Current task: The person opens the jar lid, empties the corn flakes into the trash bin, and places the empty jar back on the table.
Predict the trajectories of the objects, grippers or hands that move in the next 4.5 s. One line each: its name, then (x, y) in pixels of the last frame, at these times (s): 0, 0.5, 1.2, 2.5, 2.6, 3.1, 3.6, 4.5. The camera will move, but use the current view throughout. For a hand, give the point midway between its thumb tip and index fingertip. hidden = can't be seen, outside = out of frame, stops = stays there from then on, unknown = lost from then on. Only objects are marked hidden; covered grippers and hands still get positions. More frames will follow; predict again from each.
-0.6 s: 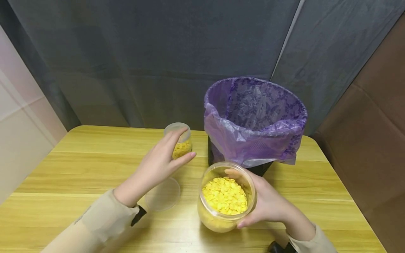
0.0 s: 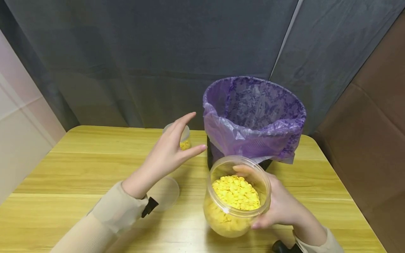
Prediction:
large clear plastic jar: (237, 196) (248, 195) (270, 187) (278, 180) (281, 179) (293, 172) (309, 164) (337, 141)
left hand: (192, 129) (201, 119) (212, 116) (212, 125) (212, 125) (210, 125) stops
right hand: (233, 193) (245, 190) (266, 185) (272, 182) (274, 181) (285, 176) (296, 168) (325, 144)

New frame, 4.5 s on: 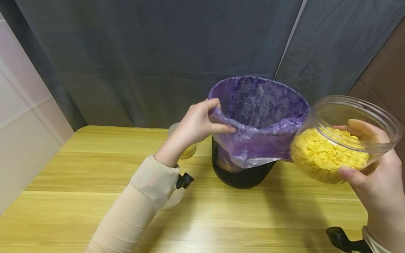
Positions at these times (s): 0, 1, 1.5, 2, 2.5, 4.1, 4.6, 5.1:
large clear plastic jar: (343, 139) (353, 104) (344, 93) (339, 85) (334, 79) (321, 81) (318, 81) (314, 81)
right hand: (331, 143) (342, 108) (334, 99) (330, 92) (329, 88) (317, 88) (315, 88) (311, 87)

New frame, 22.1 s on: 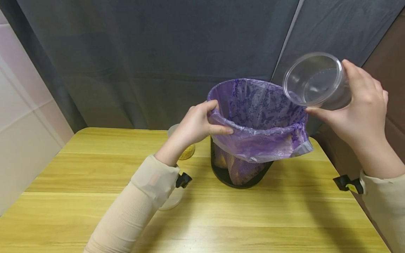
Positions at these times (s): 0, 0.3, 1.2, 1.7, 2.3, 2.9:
large clear plastic jar: (319, 82) (325, 83) (334, 92) (336, 101) (333, 114) (328, 125)
right hand: (313, 90) (319, 91) (324, 98) (328, 107) (326, 118) (319, 129)

